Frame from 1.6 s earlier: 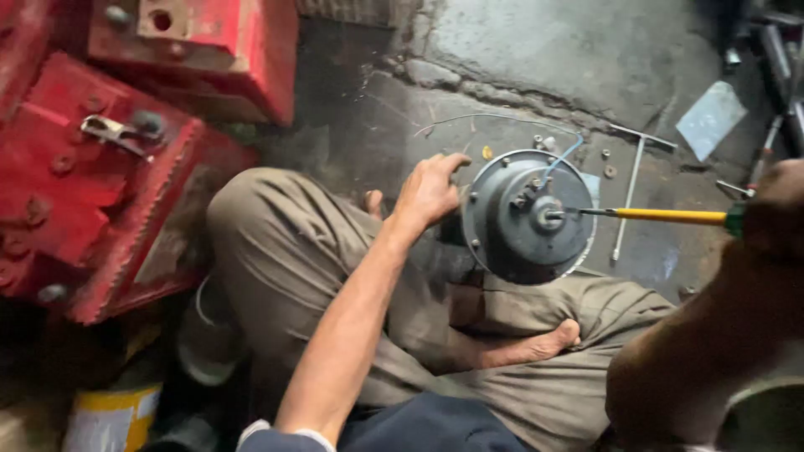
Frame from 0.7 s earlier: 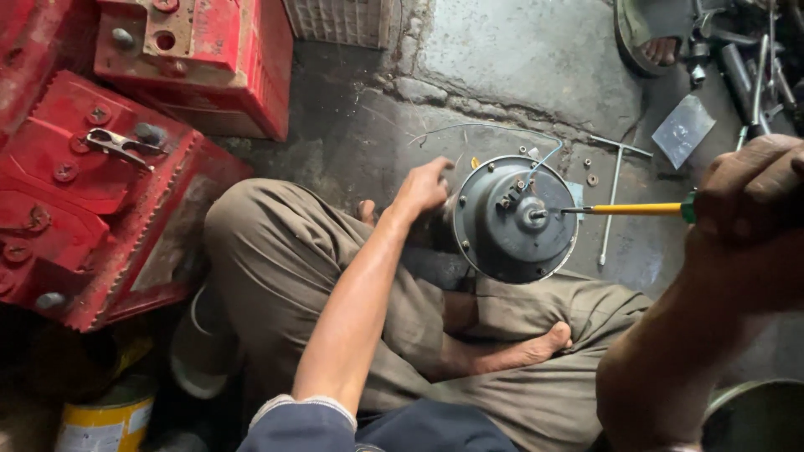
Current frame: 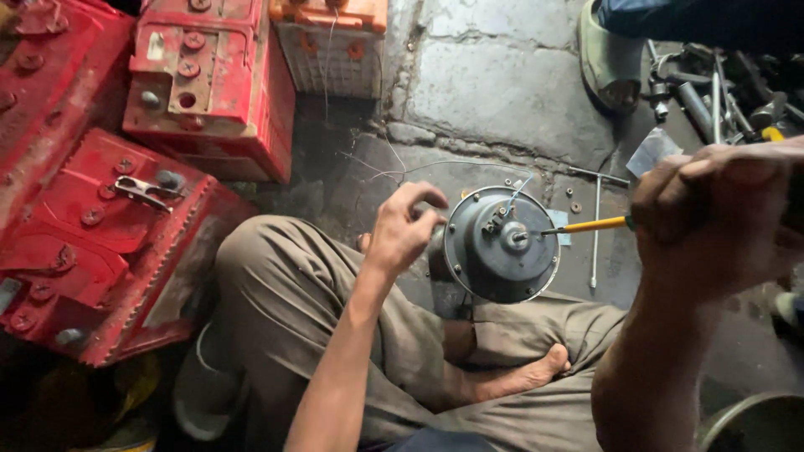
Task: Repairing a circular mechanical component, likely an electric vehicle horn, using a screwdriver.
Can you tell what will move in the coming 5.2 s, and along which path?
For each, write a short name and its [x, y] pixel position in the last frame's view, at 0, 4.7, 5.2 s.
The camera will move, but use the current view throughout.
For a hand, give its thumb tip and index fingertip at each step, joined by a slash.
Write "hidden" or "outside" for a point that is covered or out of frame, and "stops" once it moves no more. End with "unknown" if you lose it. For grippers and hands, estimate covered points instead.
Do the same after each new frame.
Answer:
yellow screwdriver with green handle: [611, 223] [617, 338] [612, 335]
right hand: [791, 179]/[704, 177] [590, 318]/[586, 312] [584, 316]/[582, 308]

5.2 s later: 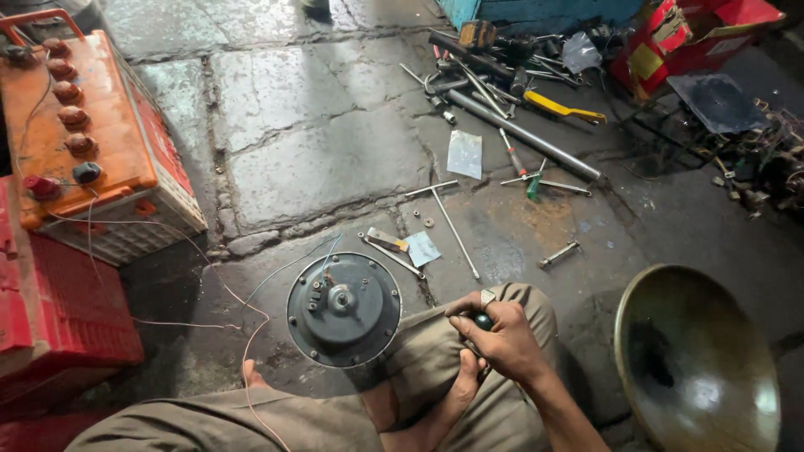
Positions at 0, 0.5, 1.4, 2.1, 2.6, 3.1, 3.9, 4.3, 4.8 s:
yellow screwdriver with green handle: [484, 324] [485, 323] [486, 329] [483, 329] [484, 329] [483, 329] [415, 334] [487, 357] [487, 357]
thin reddish wire: hidden [250, 309] [241, 310] [246, 309] [247, 309] [247, 308] [245, 310] [241, 318] [244, 329]
right hand: [454, 322]/[451, 316] [456, 320]/[453, 312] [458, 322]/[454, 313] [454, 323]/[452, 313] [455, 321]/[451, 314] [454, 323]/[451, 313] [377, 368]/[378, 266] [345, 382]/[340, 251] [349, 374]/[352, 259]

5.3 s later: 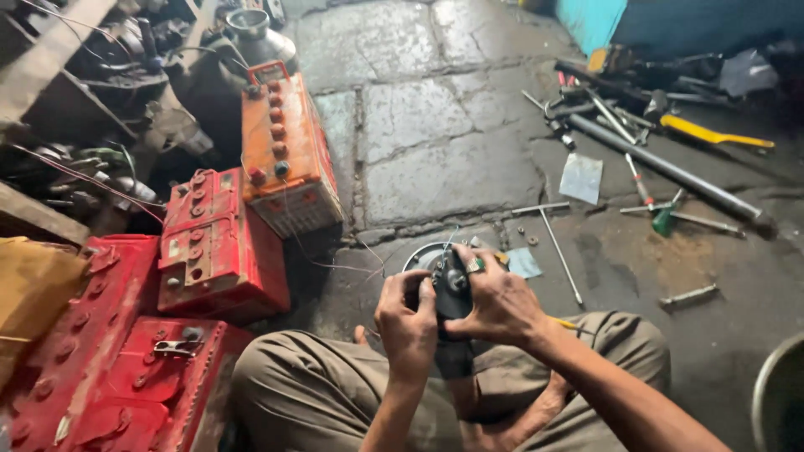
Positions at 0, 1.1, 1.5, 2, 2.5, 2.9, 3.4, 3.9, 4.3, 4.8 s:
thin reddish wire: [378, 271] [362, 281] [359, 281] [345, 286] [344, 288] [344, 289] [351, 287] [346, 282] [351, 280] [356, 277]
left hand: [429, 281]/[426, 273] [443, 290]/[441, 271] [437, 286]/[435, 272] [431, 285]/[429, 272] [428, 285]/[425, 272] [432, 289]/[429, 276] [414, 295]/[412, 282] [409, 298]/[404, 283] [403, 308]/[402, 288] [401, 299]/[402, 283]

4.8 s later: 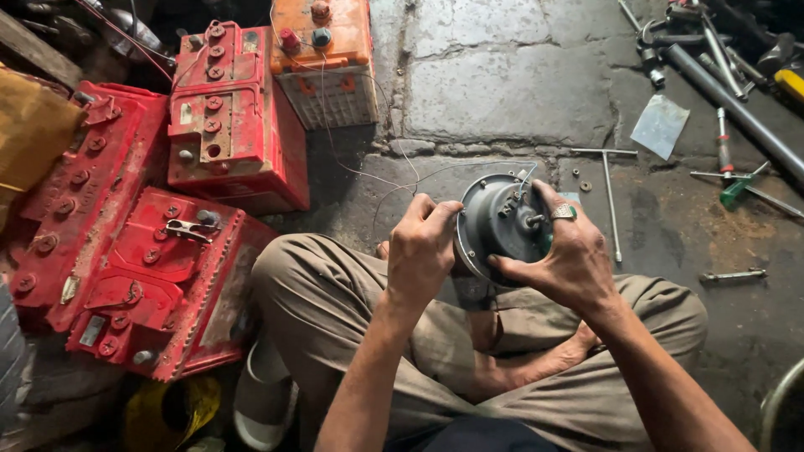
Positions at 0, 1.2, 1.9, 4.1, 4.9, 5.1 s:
yellow screwdriver with green handle: hidden hidden [617, 303] hidden [648, 280] [648, 280]
left hand: [452, 222]/[458, 204] [482, 219]/[491, 206] [453, 196]/[451, 193] [435, 207]/[435, 206] [447, 185]/[446, 185] [445, 189]/[443, 189]

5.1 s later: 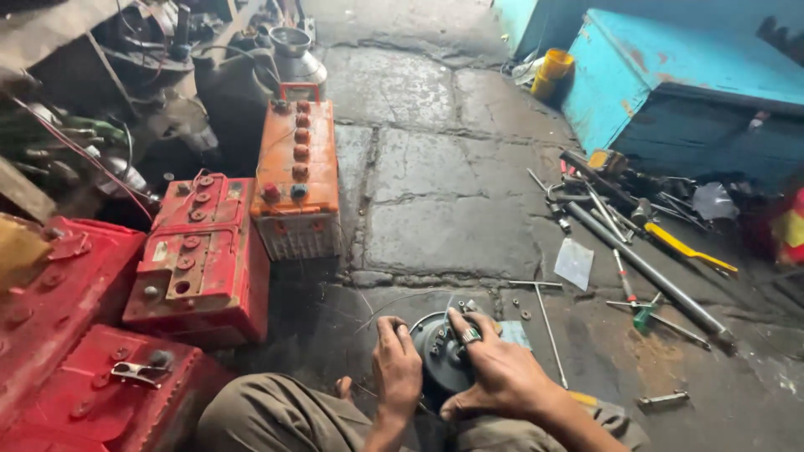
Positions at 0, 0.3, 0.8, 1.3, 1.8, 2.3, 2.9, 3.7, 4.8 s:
round dark grey vehicle horn: [447, 353] [447, 358] [449, 354] [452, 360] [455, 362] [458, 362] [461, 362] [465, 366] [454, 367]
thin reddish wire: [364, 325] [368, 329] [361, 336] [370, 342] [370, 335] [370, 335] [371, 335] [375, 331] [361, 331]
left hand: [401, 323]/[400, 322] [400, 325]/[398, 323] [437, 351]/[439, 339] [436, 355]/[440, 342] [436, 362]/[445, 347] [438, 365]/[449, 346] [440, 361]/[452, 347] [444, 360]/[455, 345] [411, 335]/[411, 330]
right hand: [448, 423]/[454, 303] [440, 407]/[461, 313] [438, 395]/[467, 312] [438, 410]/[470, 314] [442, 412]/[474, 318] [444, 413]/[477, 318] [449, 410]/[479, 317] [457, 406]/[482, 316] [449, 408]/[479, 315]

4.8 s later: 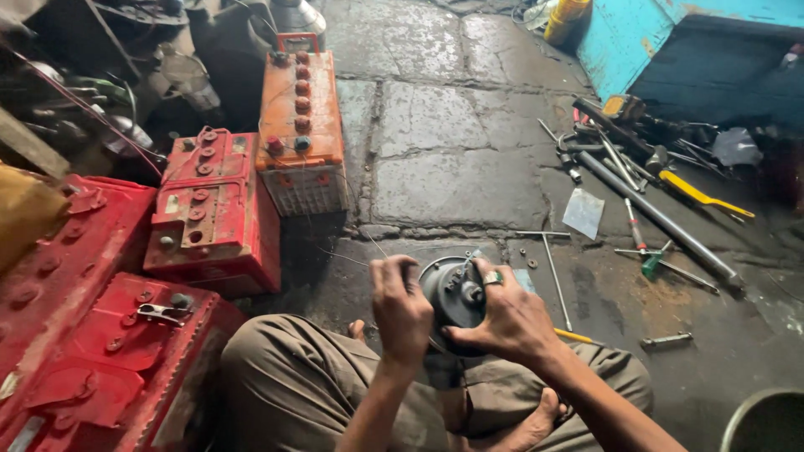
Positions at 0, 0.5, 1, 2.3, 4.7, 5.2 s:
yellow screwdriver with green handle: [569, 334] [566, 302] [565, 260] hidden [580, 284] hidden
right hand: [451, 336]/[482, 251] [514, 292]/[513, 244] [632, 229]/[654, 255] unknown

